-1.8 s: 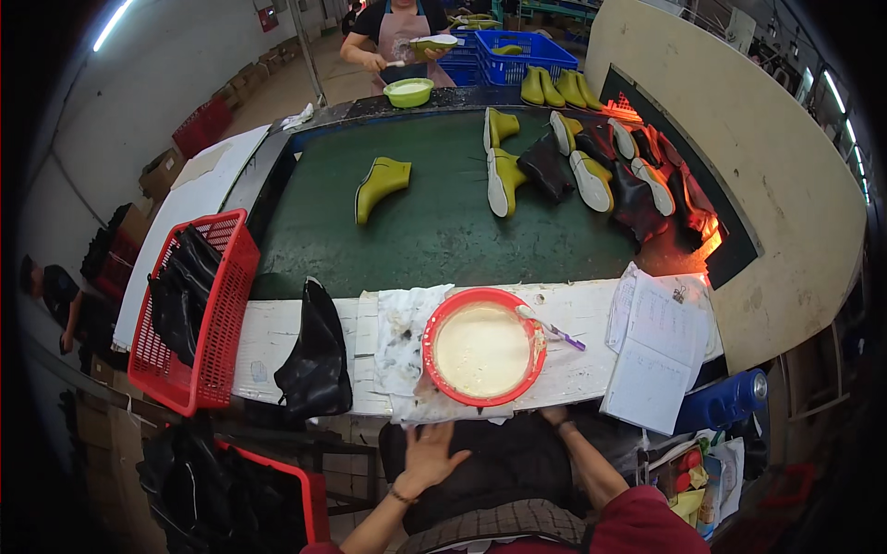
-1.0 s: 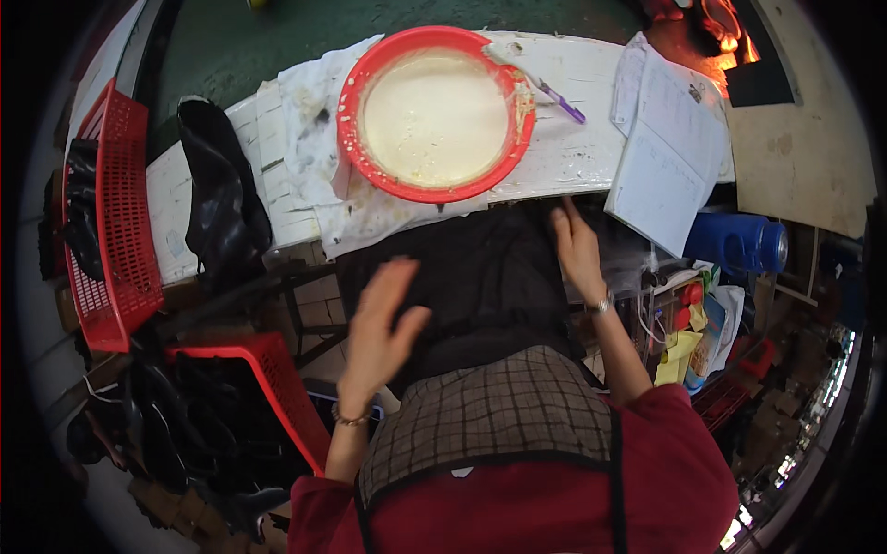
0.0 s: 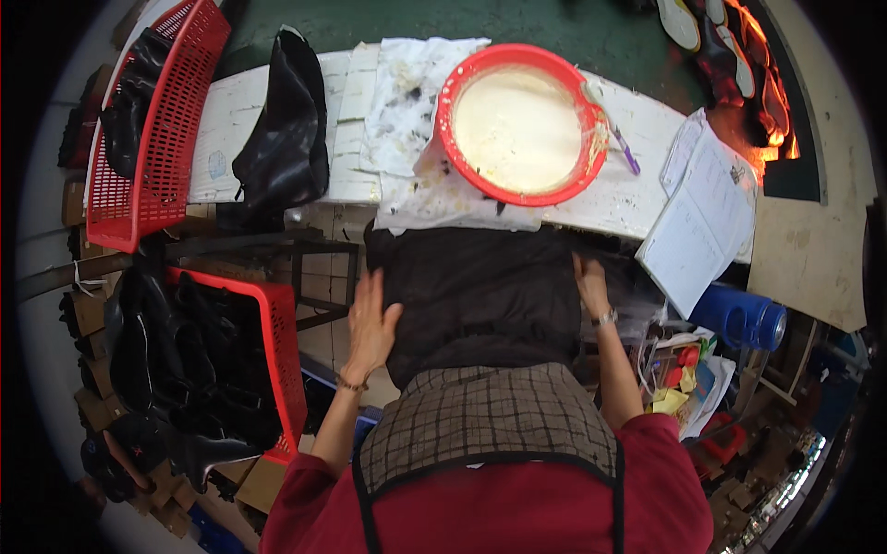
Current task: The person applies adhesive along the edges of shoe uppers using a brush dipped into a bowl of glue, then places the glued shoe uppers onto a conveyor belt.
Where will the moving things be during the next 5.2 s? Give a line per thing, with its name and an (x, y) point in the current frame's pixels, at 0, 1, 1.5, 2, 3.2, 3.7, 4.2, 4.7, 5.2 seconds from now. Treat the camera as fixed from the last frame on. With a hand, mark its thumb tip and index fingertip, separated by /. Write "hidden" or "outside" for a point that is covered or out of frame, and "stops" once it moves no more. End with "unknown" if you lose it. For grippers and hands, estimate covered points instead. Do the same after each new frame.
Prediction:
black shoe upper: (286, 136) (286, 136) (320, 160) (427, 214) (334, 92) (327, 101) (348, 72) (374, 81) (342, 97)
purple and white toothbrush: (614, 130) (614, 130) (591, 133) (598, 120) (611, 139) (610, 143) (651, 136) (651, 136) (603, 131)
left hand: (398, 306)/(377, 272) (334, 110)/(254, 54) (307, 127)/(308, 110) (453, 171)/(440, 163) (338, 90)/(277, 49) (316, 175)/(287, 93) (364, 202)/(295, 102) (381, 178)/(297, 118) (370, 182)/(283, 118)
right hand: (573, 255)/(576, 262) (650, 155)/(652, 131) (606, 148)/(609, 133) (613, 135)/(616, 116) (614, 146)/(605, 152) (623, 141)/(619, 133) (345, 202)/(357, 98) (376, 249)/(358, 184) (619, 164)/(619, 144)

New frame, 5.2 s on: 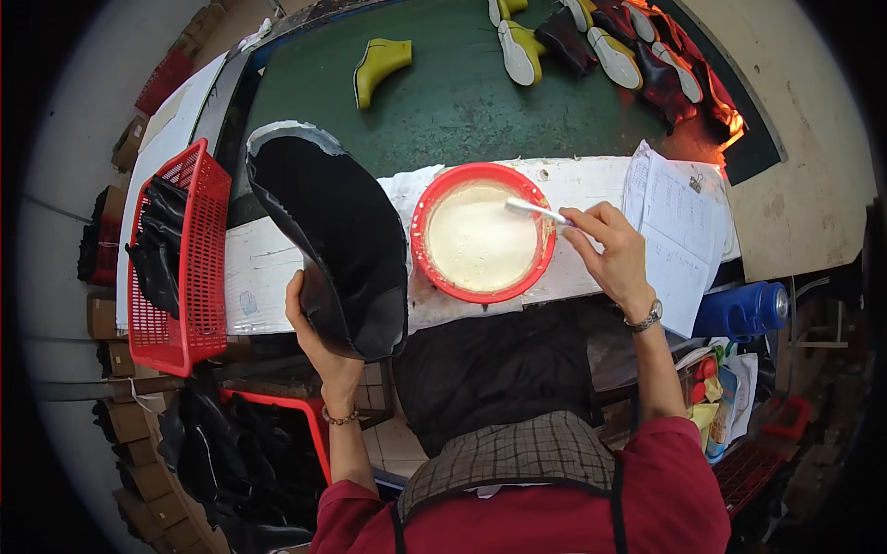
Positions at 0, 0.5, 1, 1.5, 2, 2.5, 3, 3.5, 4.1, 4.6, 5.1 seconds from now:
black shoe upper: (337, 247) (400, 241) (423, 251) (392, 193) (362, 139) (358, 165) (369, 282) (383, 284) (400, 287) (410, 296) (430, 309)
purple and white toothbrush: (549, 215) (550, 224) (522, 199) (525, 232) (518, 229) (521, 221) (508, 199) (472, 201) (532, 217) (507, 217) (488, 216)
left hand: (375, 311)/(297, 275) (394, 311)/(340, 264) (407, 330)/(356, 278) (422, 288)/(331, 232) (420, 229)/(297, 197) (367, 231)/(293, 192) (303, 368)/(311, 294) unknown
right hand: (571, 237)/(567, 219) (563, 234)/(562, 225) (540, 206)/(539, 186) (539, 237)/(538, 219) (534, 235)/(535, 213) (537, 224)/(536, 216) (528, 203)/(527, 186) (498, 201)/(491, 184) (546, 218)/(546, 211) (519, 217)/(515, 206) (512, 210)/(505, 198)

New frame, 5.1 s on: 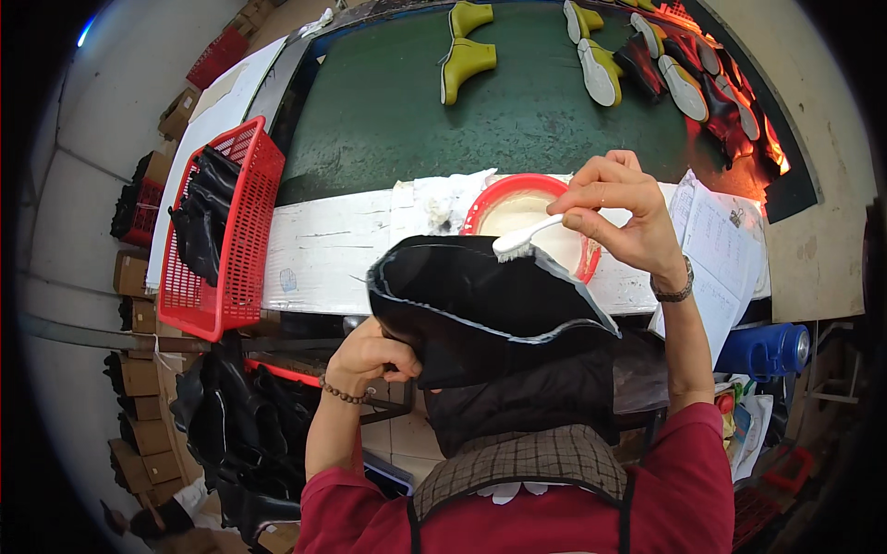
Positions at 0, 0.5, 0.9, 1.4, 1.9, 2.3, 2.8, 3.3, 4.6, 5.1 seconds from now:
black shoe upper: (478, 307) (501, 310) (499, 115) (552, 88) stops
black shoe upper: hidden hidden hidden hidden (207, 202) (210, 192) (194, 184) (170, 172) (244, 177) (378, 255)
purple and white toothbrush: (546, 224) (495, 198) (630, 190) (627, 195) (616, 190) (618, 190) (616, 188) (613, 187) (613, 182) (575, 241)
left hand: (405, 370)/(429, 350) (431, 374)/(469, 332) (465, 148)/(469, 111) (438, 105)/(435, 72) (216, 253)/(192, 239) (224, 209)/(226, 198) (158, 189)/(143, 189) (118, 159)/(98, 159) (198, 133)/(194, 126) (396, 233)/(363, 187)
right hand: (568, 222)/(563, 210) (519, 205)/(514, 194) (627, 203)/(617, 204) (628, 205)/(620, 201) (616, 202)/(611, 200) (617, 203)/(613, 202) (613, 201)/(609, 199) (611, 201)/(607, 198) (615, 200)/(607, 198) (585, 241)/(583, 234)

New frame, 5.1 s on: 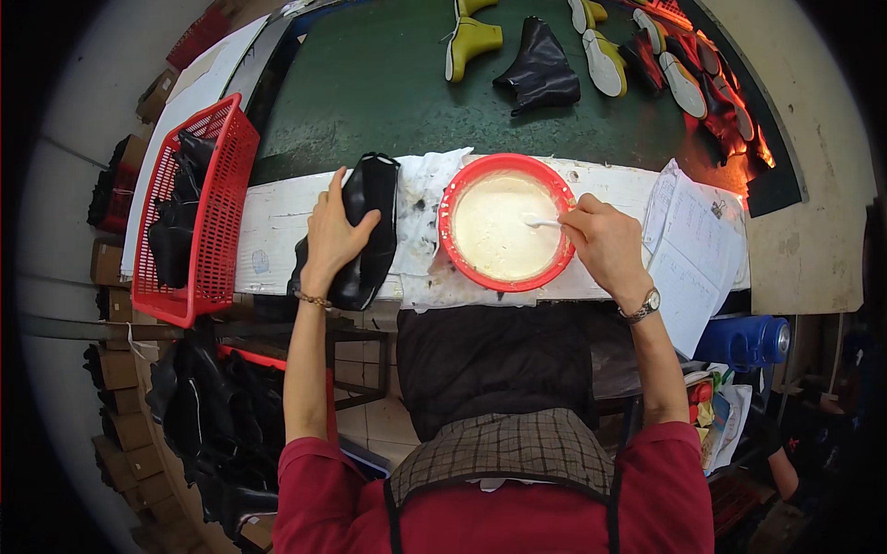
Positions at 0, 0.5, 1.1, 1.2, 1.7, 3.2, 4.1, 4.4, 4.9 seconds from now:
black shoe upper: (355, 235) (402, 288) (371, 218) (359, 221) (344, 233) (426, 183) (405, 178) (389, 251) (384, 289)
purple and white toothbrush: (557, 224) (544, 216) (516, 209) (524, 203) (558, 222) (536, 206) (527, 229) (556, 222) (542, 230)
left hand: (373, 213)/(341, 166) (410, 270)/(403, 252) (364, 197)/(347, 188) (354, 191)/(336, 182) (353, 300)/(315, 221) (406, 281)/(353, 232) (364, 245)/(337, 201) (320, 280)/(321, 255) (279, 273)/(294, 258)
right hand: (568, 225)/(566, 218) (565, 219)/(564, 203) (536, 221)/(531, 205) (547, 220)/(543, 206) (569, 225)/(571, 219) (551, 217)/(552, 202) (543, 240)/(541, 226) (573, 224)/(578, 217) (550, 243)/(549, 227)

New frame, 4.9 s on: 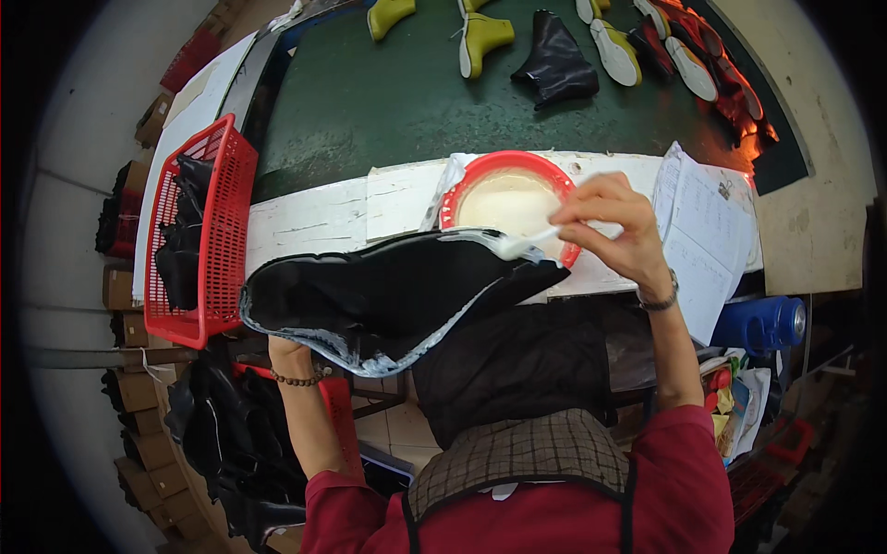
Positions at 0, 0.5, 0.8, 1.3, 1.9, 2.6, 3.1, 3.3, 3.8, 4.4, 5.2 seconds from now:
black shoe upper: (395, 298) (404, 319) (424, 313) (464, 300) (445, 266) (402, 96) (498, 6) (527, 3) stops
purple and white toothbrush: (552, 231) (542, 233) (550, 242) (512, 238) (537, 129) (587, 210) stops
open notebook: (705, 249) (705, 249) (705, 249) (705, 249) (705, 249) (705, 249) (705, 249) (705, 249) (705, 249) (705, 249) (738, 215)
left hand: (288, 290)/(301, 274) (310, 297)/(329, 281) unknown
right hand: (560, 241)/(559, 225) (558, 237)/(554, 217) (565, 242)/(561, 224) (538, 236)/(530, 217) (558, 135)/(550, 133) (620, 186)/(604, 186) (599, 192)/(589, 192) (604, 191)/(595, 191) (601, 188)/(590, 191) (677, 288)/(691, 269) (772, 262)/(775, 249)

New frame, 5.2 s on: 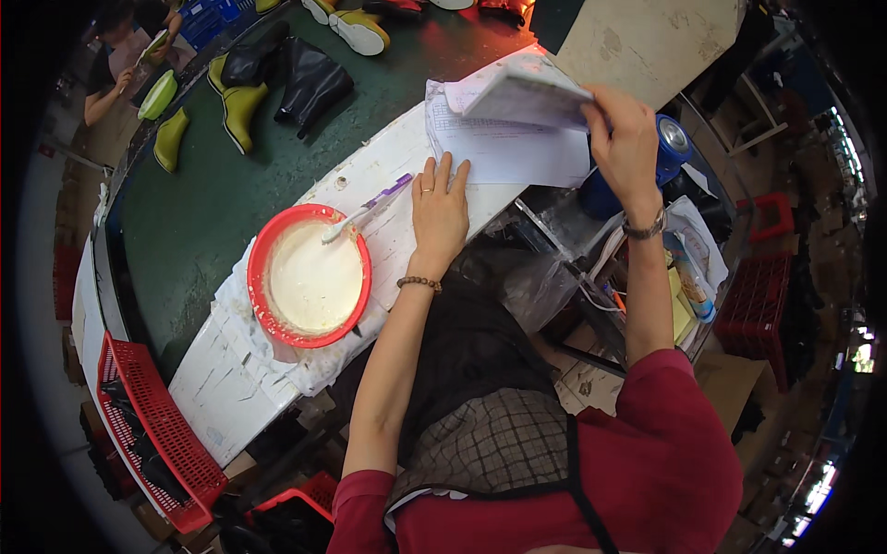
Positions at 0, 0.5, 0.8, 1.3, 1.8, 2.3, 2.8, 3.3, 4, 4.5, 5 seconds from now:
purple and white toothbrush: (369, 208) (369, 208) (369, 208) (369, 208) (369, 208) (369, 208) (369, 208) (369, 208) (369, 208) (369, 208) (388, 193)
open notebook: (524, 94) (540, 56) (538, 50) (540, 49) (540, 50) (542, 53) (545, 54) (544, 55) (512, 108) (504, 162) (504, 162)
left hand: (460, 192)/(465, 164) (461, 194)/(466, 165) (460, 195)/(465, 166) (459, 197)/(465, 166) (458, 197)/(465, 167) (457, 197)/(464, 167) (456, 200)/(466, 169) (456, 199)/(466, 172) (452, 202)/(465, 171) outside/(450, 508) (121, 389)/(106, 362)
right hand: (590, 109)/(584, 94) (598, 52)/(597, 38) (603, 48)/(602, 34) (605, 49)/(607, 37) (610, 50)/(610, 41) (612, 53)/(614, 44) (612, 59)/(617, 49) (611, 60)/(613, 52) (595, 135)/(591, 119) (512, 199)/(518, 188) (413, 154)/(413, 156)

